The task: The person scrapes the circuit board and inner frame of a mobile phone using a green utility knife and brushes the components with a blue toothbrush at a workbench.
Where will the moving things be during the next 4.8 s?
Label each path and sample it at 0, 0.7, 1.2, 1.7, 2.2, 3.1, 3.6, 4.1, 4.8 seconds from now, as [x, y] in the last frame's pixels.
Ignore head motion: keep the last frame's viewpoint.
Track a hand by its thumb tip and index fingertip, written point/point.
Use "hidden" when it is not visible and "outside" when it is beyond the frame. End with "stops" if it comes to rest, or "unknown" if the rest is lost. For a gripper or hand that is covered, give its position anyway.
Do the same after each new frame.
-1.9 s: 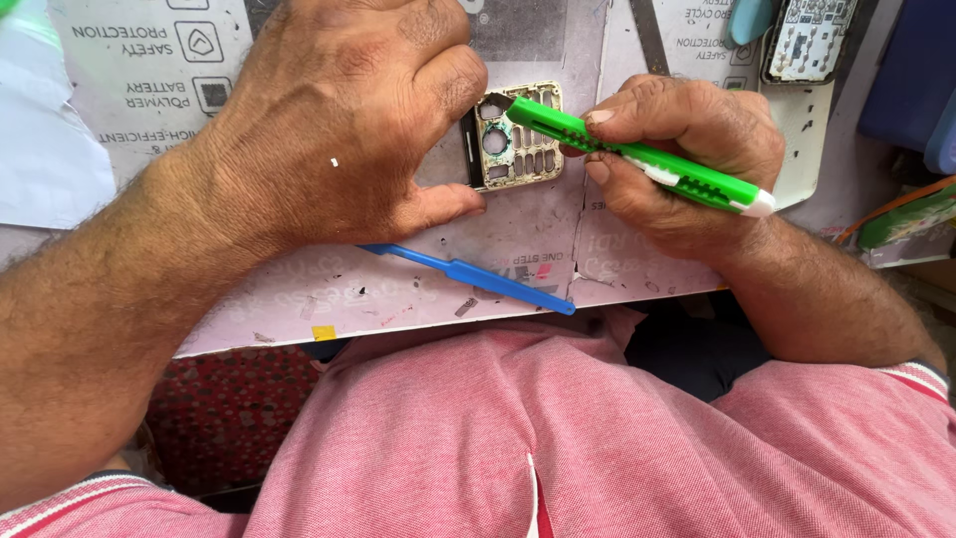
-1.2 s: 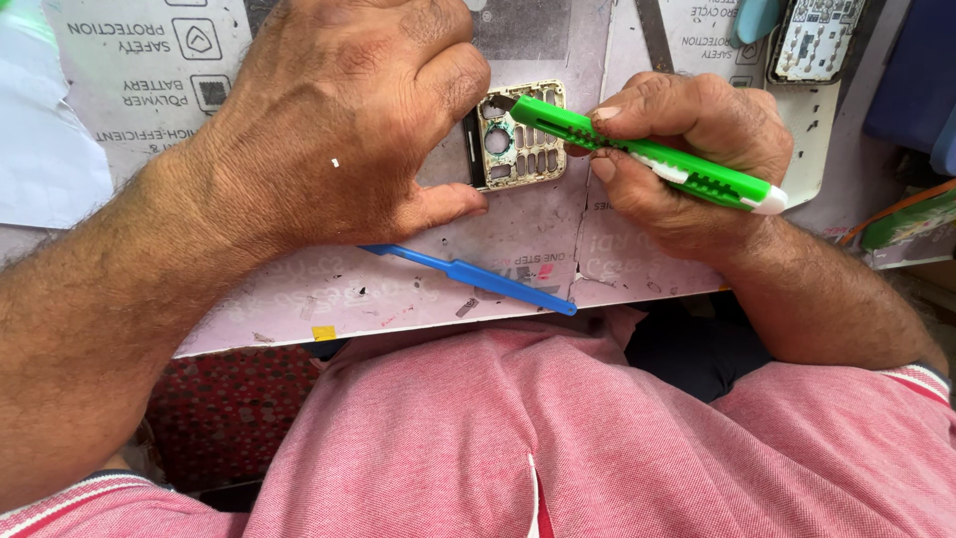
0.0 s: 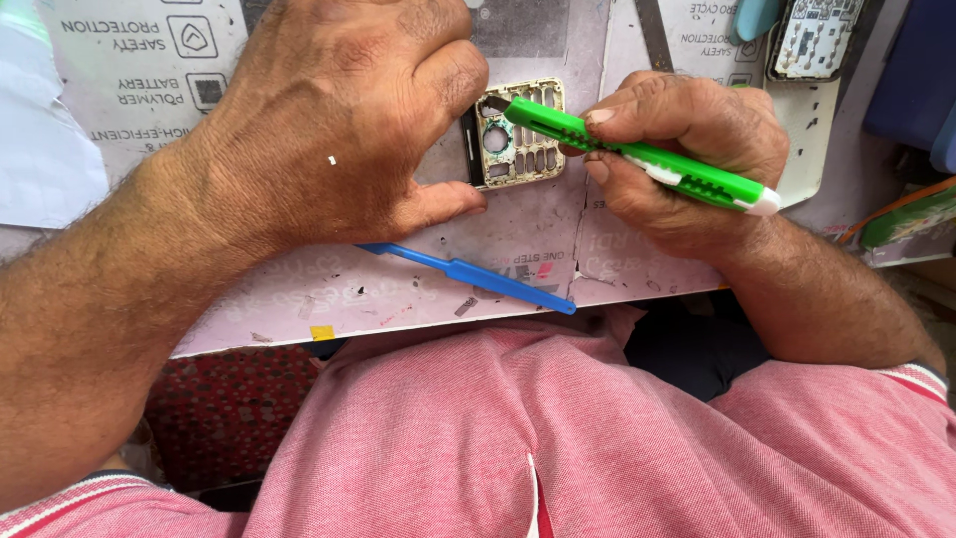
green utility knife: [636, 154] [631, 162] [626, 170] [624, 163] [629, 172] [608, 199] [616, 194] [608, 186] [619, 174]
left hand: [467, 197]/[456, 94] [470, 199]/[456, 96] [476, 197]/[453, 95] stops
right hand: [595, 146]/[609, 120] [584, 162]/[601, 129] [581, 167]/[598, 139] [579, 157]/[596, 127] [583, 164]/[599, 140] [569, 174]/[580, 163] [568, 176]/[594, 154] [565, 173]/[585, 151] [580, 160]/[603, 140]

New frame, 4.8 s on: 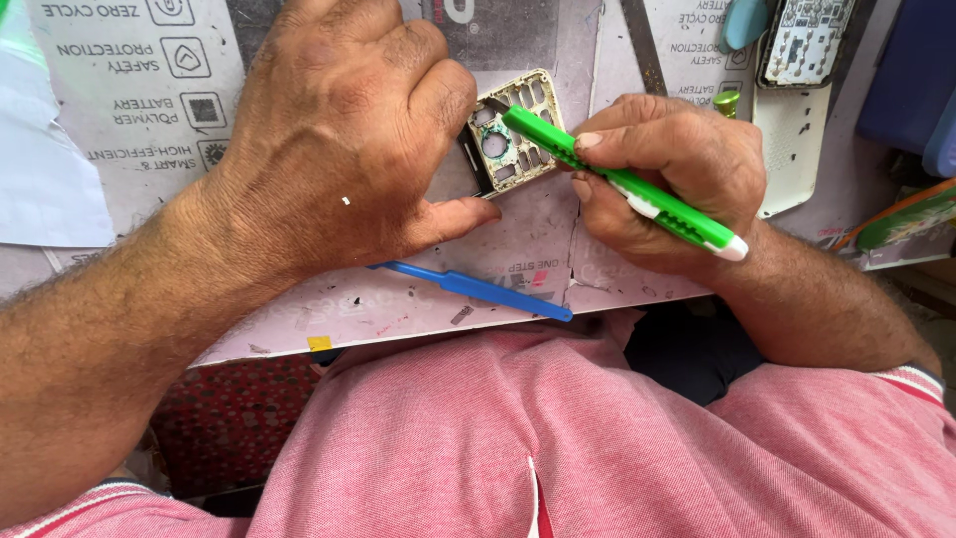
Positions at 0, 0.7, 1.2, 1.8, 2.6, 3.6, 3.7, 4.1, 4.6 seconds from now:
green utility knife: [618, 178] [636, 175] [630, 174] [631, 187] [630, 196] [600, 251] [606, 239] [630, 188] [656, 127]
phone front housing frame: [487, 143] [483, 146] [484, 146] [485, 145] [487, 145] [489, 227] [489, 221] [484, 132] [471, 113]
left hand: [477, 207]/[439, 110] [478, 213]/[436, 109] [478, 216]/[440, 112] [479, 211]/[440, 109] [473, 215]/[439, 112] [485, 280]/[449, 210] [487, 276]/[450, 205] [473, 208]/[428, 111] [458, 183]/[421, 76]
right hand: [578, 163]/[601, 144] [590, 154]/[612, 135] [594, 162]/[613, 140] [584, 171]/[605, 147] [585, 175]/[611, 159] [575, 245]/[578, 222] [573, 246]/[576, 226] [590, 174]/[603, 151] [612, 112]/[630, 80]

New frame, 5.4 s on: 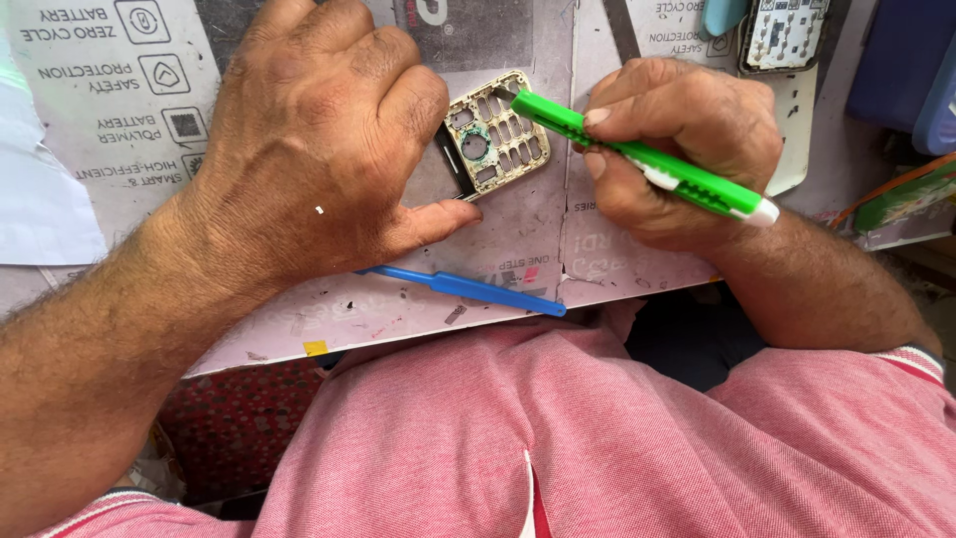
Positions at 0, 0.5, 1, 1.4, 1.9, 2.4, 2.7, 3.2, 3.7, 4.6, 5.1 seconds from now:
green utility knife: [638, 154] [619, 186] [628, 171] [671, 180] [646, 193] [659, 175] [663, 172] [675, 167] [664, 171] [710, 164] [709, 173]
phone front housing frame: [466, 149] [469, 153] [472, 139] [483, 137] [476, 159] stops
left hand: [458, 212]/[414, 112] [471, 218]/[419, 127] [479, 217]/[428, 123] [471, 208]/[424, 105] [469, 229]/[422, 124] [465, 229]/[422, 126] [465, 227]/[422, 124] [466, 230]/[419, 127] [465, 231]/[421, 127] [467, 221]/[414, 126] [468, 222]/[419, 127]
right hand: [594, 140]/[614, 119] [572, 179]/[573, 142] [586, 179]/[568, 146] [606, 139]/[623, 133] [576, 165]/[587, 158] [605, 140]/[614, 135] [608, 138]/[615, 135] [611, 132]/[623, 128] [610, 135]/[625, 132] [644, 133]/[652, 123] [650, 144]/[654, 135]

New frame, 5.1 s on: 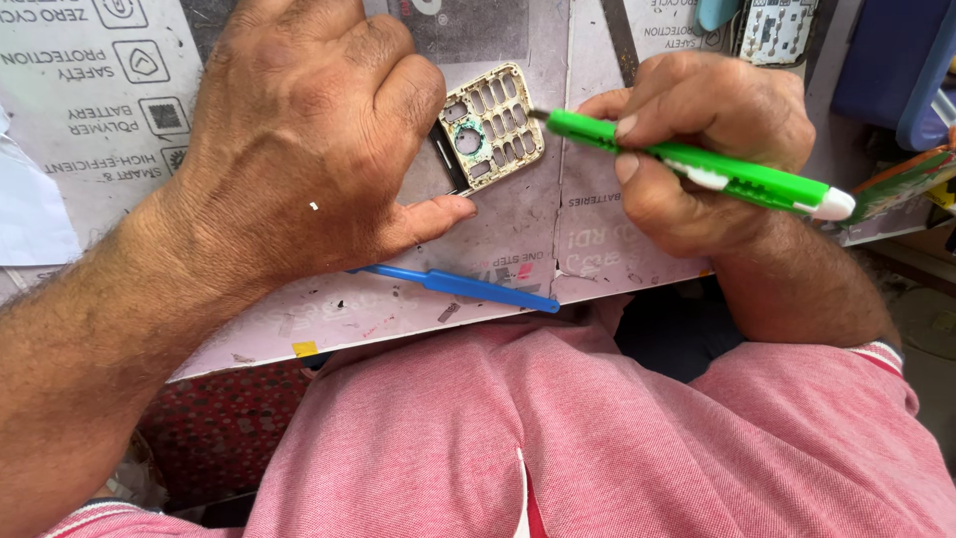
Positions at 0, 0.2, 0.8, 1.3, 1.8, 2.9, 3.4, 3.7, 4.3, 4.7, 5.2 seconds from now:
green utility knife: [692, 161] [682, 171] [686, 177] [690, 165] [689, 164] [694, 168] [711, 183] [699, 178] [699, 179] [691, 179] [662, 218]
left hand: [457, 211]/[409, 112] [459, 206]/[413, 107] [457, 211]/[406, 109] [459, 215]/[413, 110] [461, 214]/[414, 111] [464, 211]/[414, 114] [461, 213]/[407, 117] [460, 219]/[410, 118] [459, 221]/[407, 115] [441, 226]/[421, 114] [428, 199]/[445, 95]
right hand: [635, 134]/[640, 124] [635, 124]/[637, 118] [632, 142]/[640, 124] [628, 136]/[639, 117] [627, 143]/[648, 116] [629, 144]/[639, 129] [631, 157]/[638, 148] [625, 160]/[633, 147] [625, 158]/[633, 144] [616, 166]/[626, 152] [587, 208]/[601, 190]

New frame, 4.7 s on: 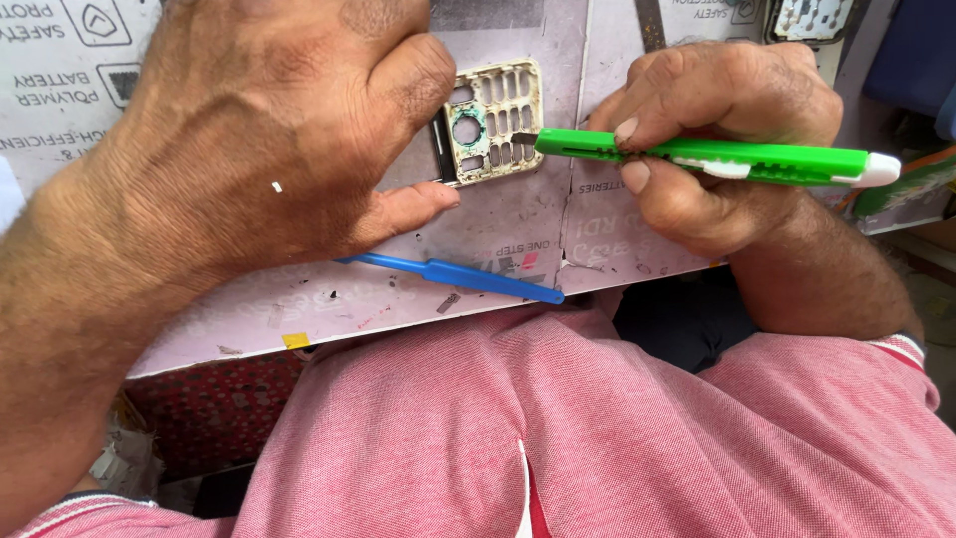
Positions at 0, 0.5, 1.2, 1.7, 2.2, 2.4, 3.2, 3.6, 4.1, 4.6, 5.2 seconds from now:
green utility knife: [708, 155] [674, 199] [654, 217] [661, 209] [662, 204] [657, 208] [661, 211] [665, 205] [669, 206] [675, 202] [696, 185]
phone front housing frame: [456, 130] [437, 115] [440, 115] [438, 113] [437, 113] [433, 110] stops
left hand: [436, 204]/[412, 79] [420, 175]/[440, 58] [417, 174]/[431, 59] [416, 172]/[430, 59] [417, 177]/[433, 52] [409, 178]/[428, 54] [411, 180]/[426, 51] [411, 181]/[425, 53] [411, 185]/[421, 58] [406, 183]/[424, 58] [403, 178]/[412, 53]
right hand: [626, 141]/[637, 126] [592, 187]/[609, 167] [569, 198]/[598, 184] [571, 189]/[598, 172] [578, 187]/[597, 180] [575, 195]/[598, 182] [577, 198]/[600, 179] [581, 193]/[604, 173] [582, 194]/[603, 179] [590, 191]/[610, 174] [610, 172]/[624, 154]

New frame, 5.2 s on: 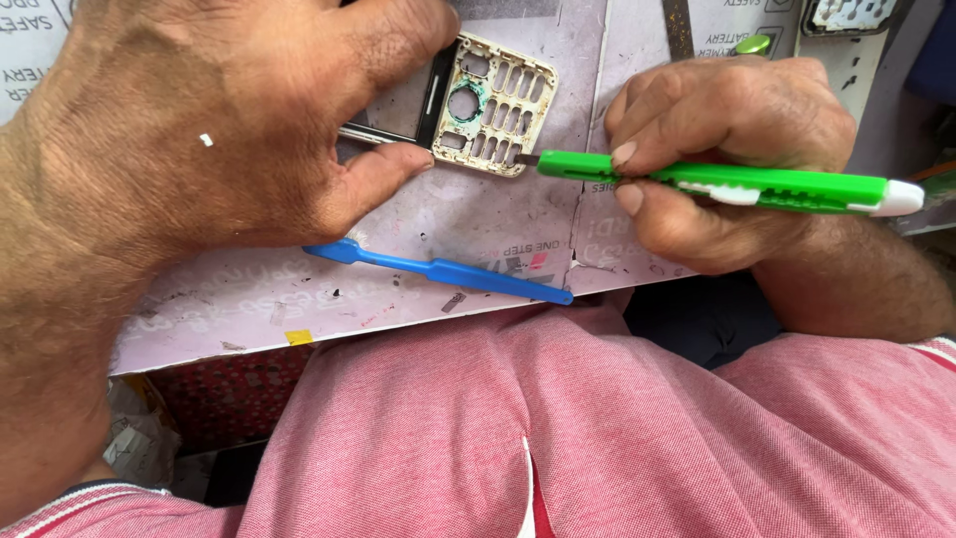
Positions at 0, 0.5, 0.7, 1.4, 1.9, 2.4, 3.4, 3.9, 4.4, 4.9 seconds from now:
green utility knife: [720, 179] [716, 201] [706, 197] [700, 185] [689, 178] [713, 124] [685, 121] [689, 130] [699, 128] [732, 135]
phone front housing frame: [436, 96] [483, 99] [497, 97] [506, 85] [491, 78] [411, 106] [405, 122] [409, 123] [412, 121] [432, 98]
left hand: [409, 165]/[420, 32] [426, 152]/[462, 33] [446, 144]/[469, 28] [454, 112]/[441, 52] [458, 115]/outside [401, 97]/[380, 38] [406, 99]/[450, 36] [408, 103]/[459, 42] [412, 99]/[461, 42] [426, 98]/[456, 33]
right hand: [627, 164]/[644, 144] [636, 160]/[653, 150] [623, 166]/[646, 151] [621, 149]/[642, 128] [620, 139]/[632, 117] [629, 92]/[640, 53] [578, 86]/[600, 68] [577, 89]/[604, 71] [585, 89]/[608, 76] [603, 96]/[610, 74]

